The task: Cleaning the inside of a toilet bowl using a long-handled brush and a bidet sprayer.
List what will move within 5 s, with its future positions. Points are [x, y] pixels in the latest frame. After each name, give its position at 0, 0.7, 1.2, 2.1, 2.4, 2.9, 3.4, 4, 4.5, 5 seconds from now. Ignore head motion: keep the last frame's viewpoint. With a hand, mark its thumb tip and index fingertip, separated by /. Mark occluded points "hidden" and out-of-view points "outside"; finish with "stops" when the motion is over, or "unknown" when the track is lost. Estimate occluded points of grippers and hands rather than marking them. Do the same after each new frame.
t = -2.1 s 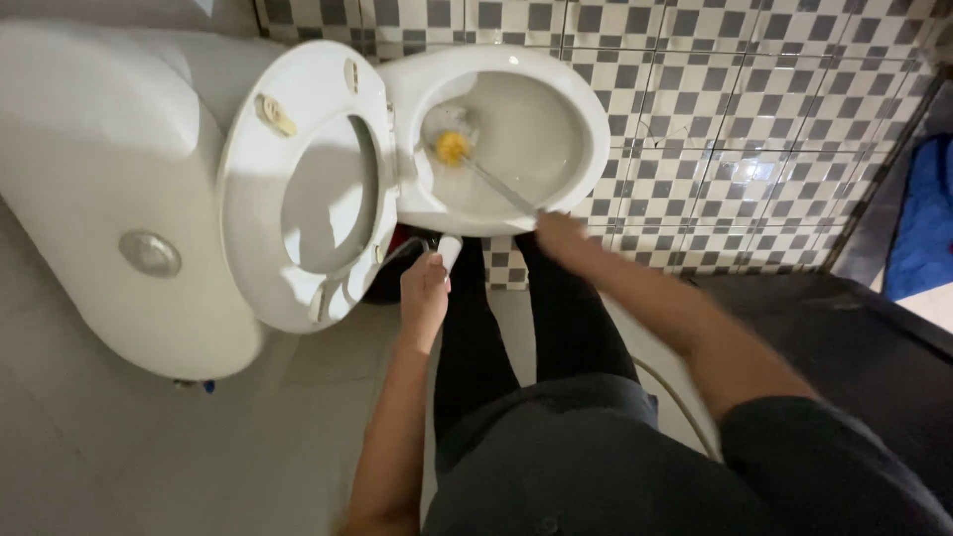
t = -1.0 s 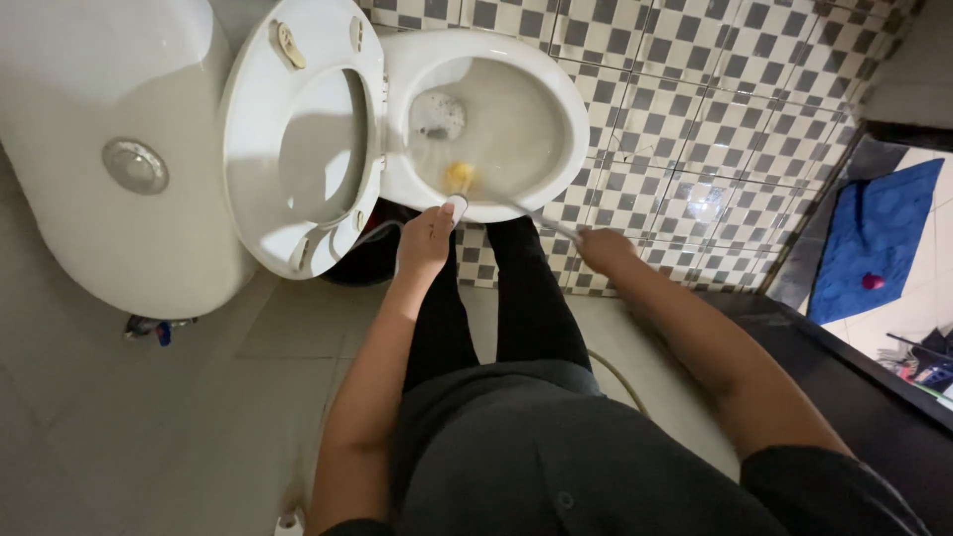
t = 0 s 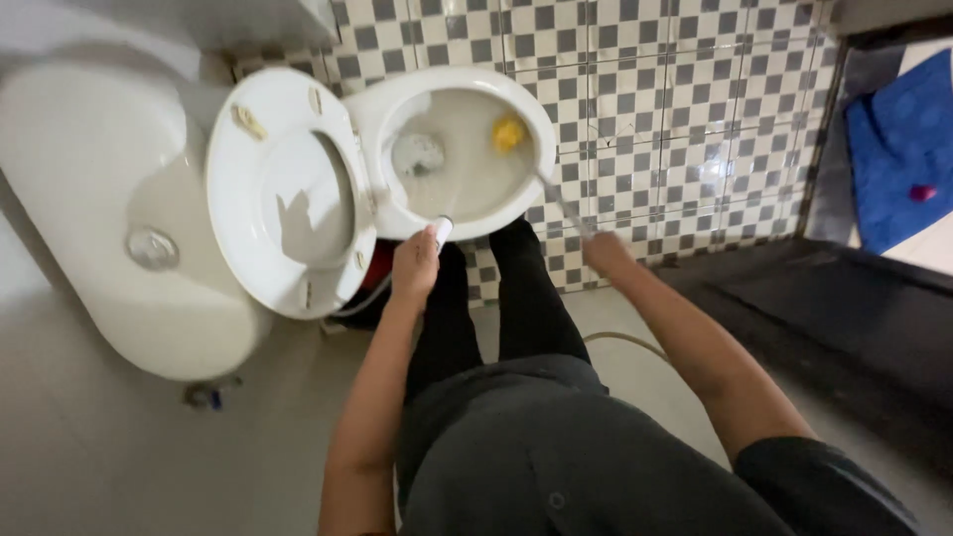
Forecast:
long-handled toilet brush with yellow head: [549, 189] [497, 177] [490, 176] [535, 224] [498, 171] [493, 165] [474, 177] [491, 186] [481, 173] [480, 174]
white bidet sprayer with hose: [438, 235] [426, 233] [445, 220] [454, 222] [456, 224] [447, 220] [468, 222] [467, 221] [468, 218] [452, 212]
left hand: [430, 227]/[436, 241] [417, 225]/[421, 252] [436, 207]/[436, 241] [442, 210]/[444, 244] [446, 219]/[448, 247] [438, 213]/[440, 247] [463, 210]/[458, 245] [463, 208]/[457, 243] [460, 208]/[453, 244] [441, 198]/[440, 235]
right hand: [587, 254]/[596, 252] [513, 236]/[510, 247] [504, 232]/[500, 242] [548, 271]/[542, 285] [514, 222]/[512, 240] [510, 215]/[505, 224] [478, 227]/[473, 236] [492, 237]/[484, 251] [490, 224]/[488, 242] [487, 223]/[485, 241]

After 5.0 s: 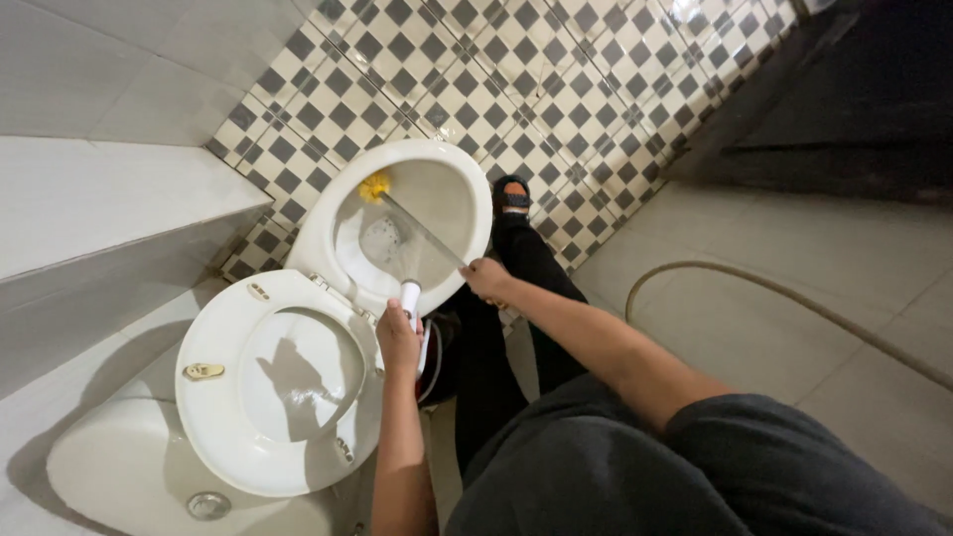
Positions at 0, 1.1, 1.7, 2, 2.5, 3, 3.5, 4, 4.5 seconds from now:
long-handled toilet brush with yellow head: [426, 234] [427, 228] [427, 214] [463, 171] [433, 260] [377, 279] [310, 277] [399, 127] [453, 118]
white bidet sprayer with hose: [410, 301] [385, 341] [376, 344] [376, 351] [322, 401] [292, 464] [362, 412] [415, 296] [458, 215]
white toilet seat ring: [281, 381] [281, 381] [281, 381] [281, 381] [281, 381] [253, 401] [279, 346] [378, 250] [412, 227]
left hand: [390, 300]/[415, 324] [363, 340]/[396, 350] [359, 354]/[392, 357] [360, 361]/[392, 365] [304, 422]/[340, 397] [285, 505]/[267, 459] [356, 432]/[331, 397] [428, 299]/[429, 310] [473, 216]/[466, 231]
right hand: [461, 267]/[471, 282] [476, 251]/[482, 260] [480, 217]/[486, 214] [517, 181]/[529, 177] [505, 258]/[516, 252] [438, 308]/[451, 315] [363, 300]/[377, 317] [440, 158]/[456, 180] [471, 155]/[479, 158]

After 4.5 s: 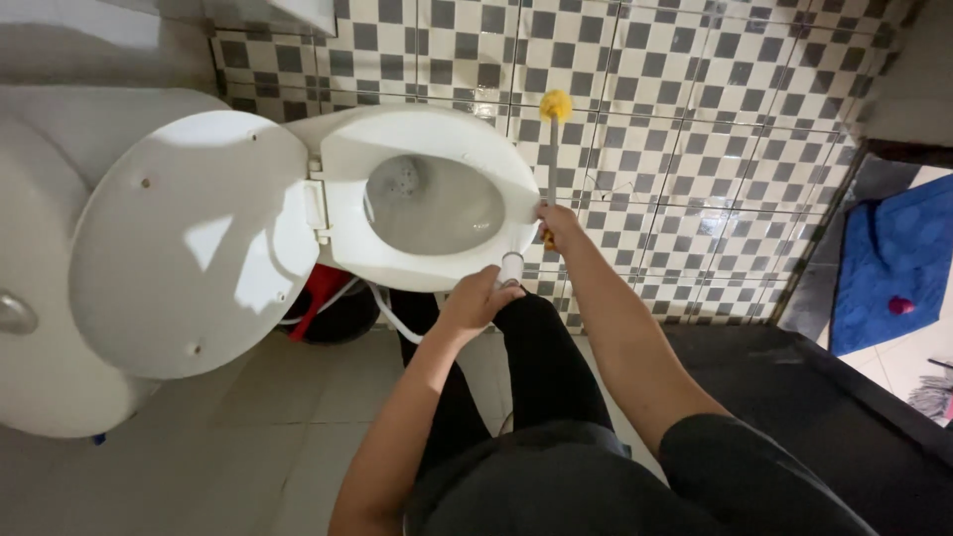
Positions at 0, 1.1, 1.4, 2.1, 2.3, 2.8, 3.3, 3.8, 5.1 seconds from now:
long-handled toilet brush with yellow head: [552, 167] [456, 146] [395, 263] [363, 256] [367, 320] [364, 264] [360, 240] [359, 265] [425, 215]
white bidet sprayer with hose: [508, 272] [488, 262] [398, 289] [305, 392] [304, 394] [312, 383] [313, 375] [315, 385] [347, 365]
left hand: [521, 290]/[498, 286] [509, 287]/[490, 277] [412, 309]/[403, 301] [304, 410]/[314, 383] [303, 410]/[311, 381] [317, 403]/[325, 378] [317, 403]/[323, 369] [313, 403]/[326, 371] [349, 385]/[352, 358]
right hand: [535, 206]/[536, 213] [511, 215]/[504, 221] [465, 320]/[470, 320] [404, 324]/[397, 339] [397, 361]/[395, 381] [394, 328]/[395, 345] [397, 313]/[398, 330] [393, 330]/[393, 353] [472, 278]/[483, 289]

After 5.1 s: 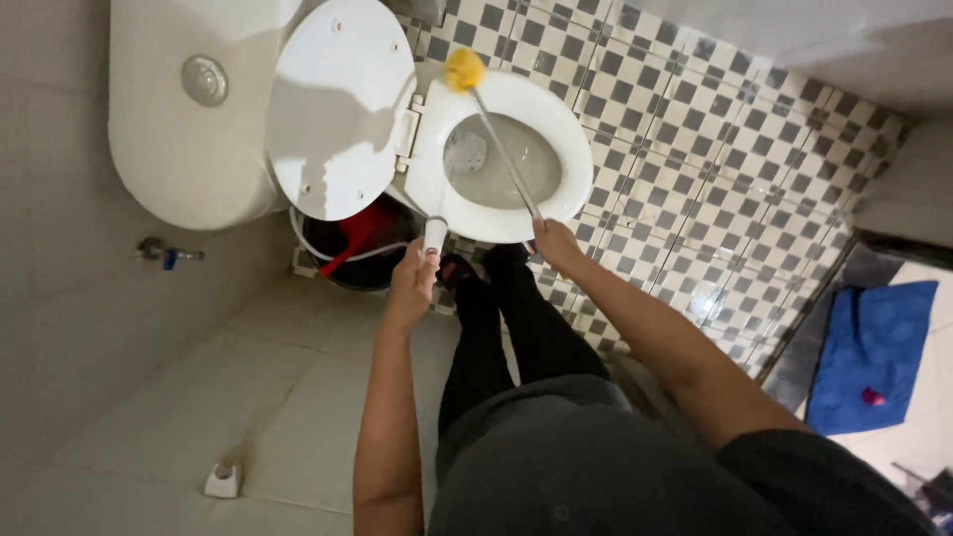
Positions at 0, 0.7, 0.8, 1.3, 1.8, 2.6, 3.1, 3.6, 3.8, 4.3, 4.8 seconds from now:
long-handled toilet brush with yellow head: [506, 161] [519, 168] [532, 135] [508, 179] [500, 203] [519, 164] [558, 172] [571, 170] [577, 167] [575, 148] [596, 154]
white bidet sprayer with hose: [432, 241] [449, 231] [451, 229] [457, 230] [450, 229] [463, 219] [475, 220] [493, 233] [507, 242] [595, 245] [600, 258]
left hand: [432, 255]/[434, 241] [450, 245]/[443, 223] [453, 244]/[449, 227] [458, 244]/[453, 229] [452, 243]/[446, 228] [468, 237]/[453, 218] [477, 234]/[473, 220] [498, 248]/[487, 234] [515, 257]/[506, 242] [604, 258]/[588, 242] [609, 275]/[592, 254]
right hand: [533, 226]/[536, 243] [571, 220]/[587, 231] [574, 202]/[587, 216] [567, 222]/[580, 234] [565, 224]/[582, 234] [571, 216]/[585, 228] [607, 223]/[620, 230] [620, 230]/[636, 242] [628, 222]/[637, 232] [639, 199]/[648, 207] [652, 195]/[669, 219]

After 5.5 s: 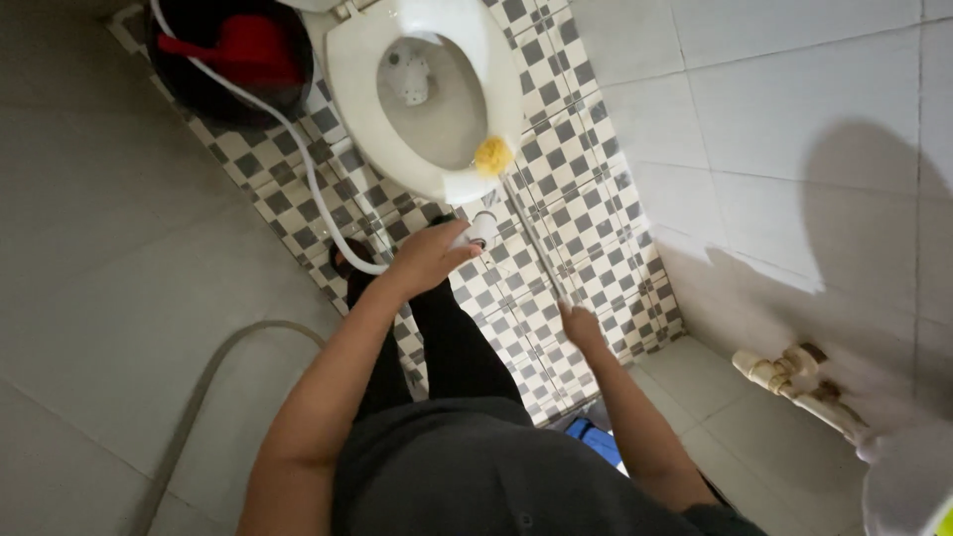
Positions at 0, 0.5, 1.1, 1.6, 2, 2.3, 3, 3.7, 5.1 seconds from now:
long-handled toilet brush with yellow head: [533, 238] [505, 248] [455, 222] [441, 181] [399, 100] [429, 87] [441, 128] [439, 110] [501, 92]
white bidet sprayer with hose: [478, 231] [443, 231] [353, 201] [340, 198] [337, 194] [308, 177] [84, 28] outside outside
left hand: [479, 245]/[472, 230] [450, 245]/[441, 223] [362, 218]/[348, 201] [344, 220]/[337, 204] [339, 208]/[331, 189] [306, 188]/[314, 180] [49, 31]/[118, 54] outside [67, 144]/outside
right hand: [559, 292]/[566, 305] [536, 306]/[547, 320] [496, 276]/[515, 293] [488, 244]/[506, 252] [456, 154]/[480, 172] [473, 160]/[494, 184] [477, 187]/[499, 209] [466, 165]/[480, 202] [510, 152]/[524, 184]

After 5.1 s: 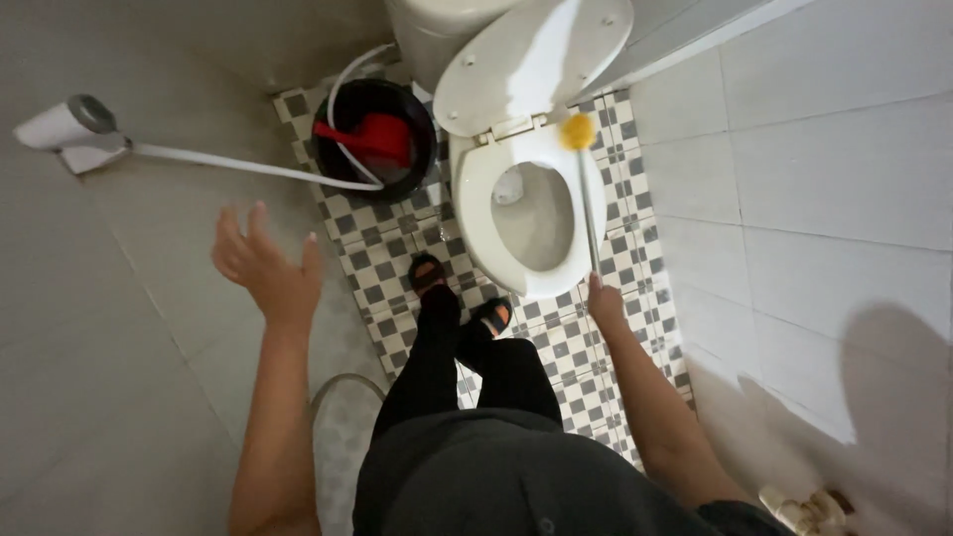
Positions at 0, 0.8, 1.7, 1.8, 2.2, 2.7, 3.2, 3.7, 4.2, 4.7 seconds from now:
long-handled toilet brush with yellow head: [588, 223] [540, 221] [610, 167] [620, 158] [620, 144] [632, 147] [643, 173] [592, 144] [562, 141] [555, 157]
left hand: [311, 233]/[255, 203] [398, 246]/[369, 212] [520, 244]/[489, 223] [538, 249]/[507, 227] [535, 285]/[497, 276] [572, 325]/[534, 325] [611, 361]/[575, 365] [612, 349]/[579, 355] [625, 294]/[593, 302] [615, 314]/[582, 328]
right hand: [589, 273]/[592, 298] [559, 273]/[558, 303] [684, 203]/[679, 193] [698, 185]/[694, 176] [699, 163]/[695, 154] [702, 169]/[701, 164] [705, 199]/[708, 194] [671, 157]/[678, 151] [646, 139]/[659, 132] [635, 144]/[648, 140]

